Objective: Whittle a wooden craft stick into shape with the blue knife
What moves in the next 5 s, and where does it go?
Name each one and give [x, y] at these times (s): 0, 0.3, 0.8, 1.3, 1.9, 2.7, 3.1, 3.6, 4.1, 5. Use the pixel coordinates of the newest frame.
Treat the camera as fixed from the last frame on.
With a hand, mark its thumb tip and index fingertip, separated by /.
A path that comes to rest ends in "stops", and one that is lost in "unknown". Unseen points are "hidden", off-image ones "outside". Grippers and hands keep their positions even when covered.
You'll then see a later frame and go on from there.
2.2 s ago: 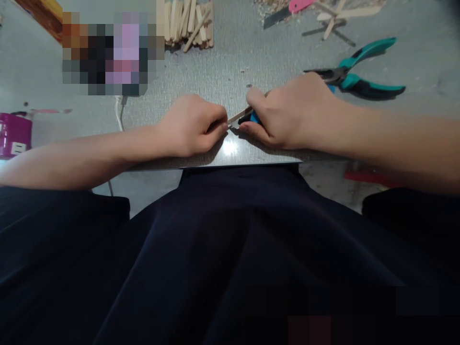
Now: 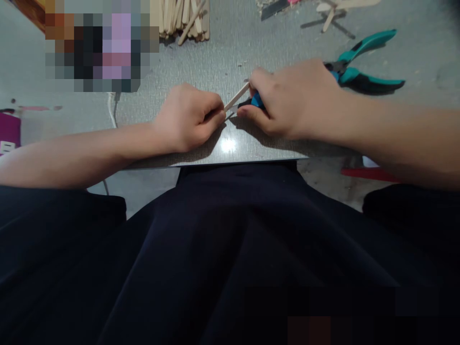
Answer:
left hand: [230, 117]/[209, 129] [226, 118]/[217, 129] [228, 116]/[215, 128] [226, 116]/[215, 126] [223, 114]/[212, 126] [226, 112]/[219, 124] [233, 112]/[217, 122] [231, 111]/[217, 122] [228, 115]/[218, 126] [231, 119]/[221, 129]
right hand: [236, 109]/[252, 89] [236, 112]/[254, 93] [237, 110]/[256, 93] [238, 110]/[257, 97] [241, 105]/[254, 100] [237, 108]/[250, 95] [236, 112]/[250, 94] [236, 111]/[252, 95] [236, 116]/[256, 98] [239, 111]/[253, 99]

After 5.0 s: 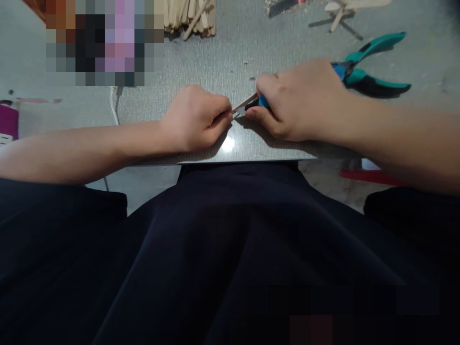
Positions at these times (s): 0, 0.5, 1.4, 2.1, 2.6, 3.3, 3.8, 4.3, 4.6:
wooden craft stick: [242, 104] [241, 103] [242, 100] [245, 97] [245, 98] [242, 98] stops
blue utility knife: [263, 101] [265, 98] [270, 94] [268, 97] [266, 99] [266, 96] [269, 92] stops
left hand: [234, 118]/[224, 128] [236, 115]/[221, 127] [228, 109]/[226, 123] [232, 108]/[225, 119] [237, 109]/[222, 124] [232, 111]/[221, 124] [235, 104]/[223, 117] [229, 108]/[223, 119] [229, 107]/[222, 119]
right hand: [242, 110]/[256, 98] [244, 105]/[257, 98] [246, 104]/[258, 97] [241, 107]/[261, 95] [241, 107]/[259, 99] [243, 107]/[259, 100] [248, 100]/[263, 96] [247, 102]/[253, 97] [245, 105]/[250, 100]

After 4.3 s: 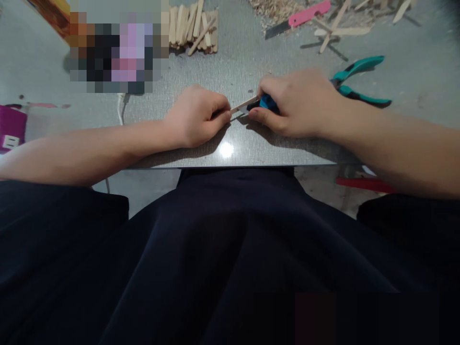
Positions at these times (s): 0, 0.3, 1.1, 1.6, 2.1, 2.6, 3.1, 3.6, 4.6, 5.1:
right hand: [246, 112]/[252, 107] [245, 114]/[249, 109] [245, 114]/[254, 104] [239, 114]/[249, 100] [237, 115]/[253, 110] [242, 112]/[253, 112] [243, 109]/[254, 110] [238, 106]/[253, 109] [242, 110]/[252, 107] [241, 111]/[253, 108]

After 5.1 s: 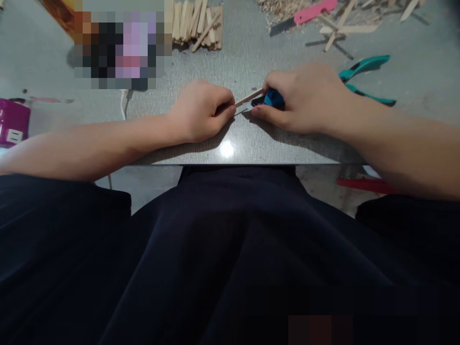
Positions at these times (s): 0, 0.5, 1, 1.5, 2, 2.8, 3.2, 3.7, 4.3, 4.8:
right hand: [244, 108]/[256, 106] [245, 108]/[256, 106] [246, 108]/[255, 106] [248, 109]/[252, 108] [249, 109]/[256, 96] [245, 113]/[249, 101] [242, 113]/[250, 104] [247, 112]/[252, 101] [245, 113]/[247, 99] [244, 117]/[256, 108]

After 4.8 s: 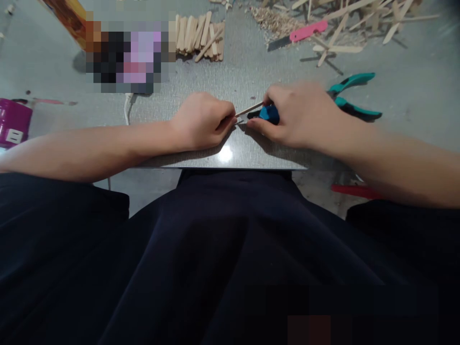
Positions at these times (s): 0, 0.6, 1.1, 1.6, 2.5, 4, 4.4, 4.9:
right hand: [243, 124]/[254, 116] [244, 120]/[250, 111] [246, 117]/[253, 110] [247, 113]/[253, 112] [244, 117]/[261, 118] [245, 115]/[252, 120] stops

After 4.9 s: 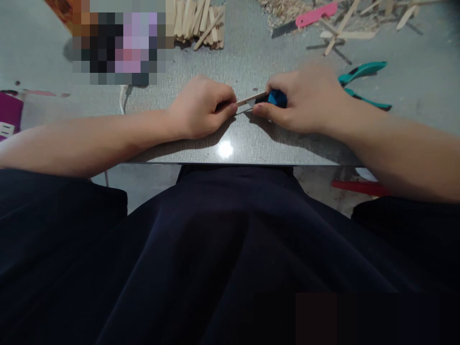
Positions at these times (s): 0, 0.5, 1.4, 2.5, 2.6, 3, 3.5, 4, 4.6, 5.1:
wooden craft stick: [249, 99] [249, 97] [249, 98] [248, 98] [248, 98] [248, 97] [249, 94] [252, 89] [255, 84] [229, 90]
blue utility knife: [276, 98] [277, 97] [276, 98] [277, 98] [277, 98] [276, 98] [276, 96] [278, 99] [270, 123] [270, 122]
left hand: [241, 112]/[229, 120] [239, 108]/[228, 118] [233, 108]/[230, 117] [235, 106]/[229, 117] [233, 106]/[228, 117] [234, 105]/[229, 115] [240, 109]/[227, 119] [243, 105]/[231, 114] [250, 104]/[234, 107] [258, 107]/[236, 104]
right hand: [249, 105]/[262, 112] [246, 106]/[259, 111] [250, 118]/[261, 110] [250, 117]/[259, 109] [249, 117]/[260, 109] [253, 113]/[258, 105] [250, 111]/[255, 99] [249, 122]/[247, 90] [248, 147]/[238, 118] [248, 144]/[238, 118]

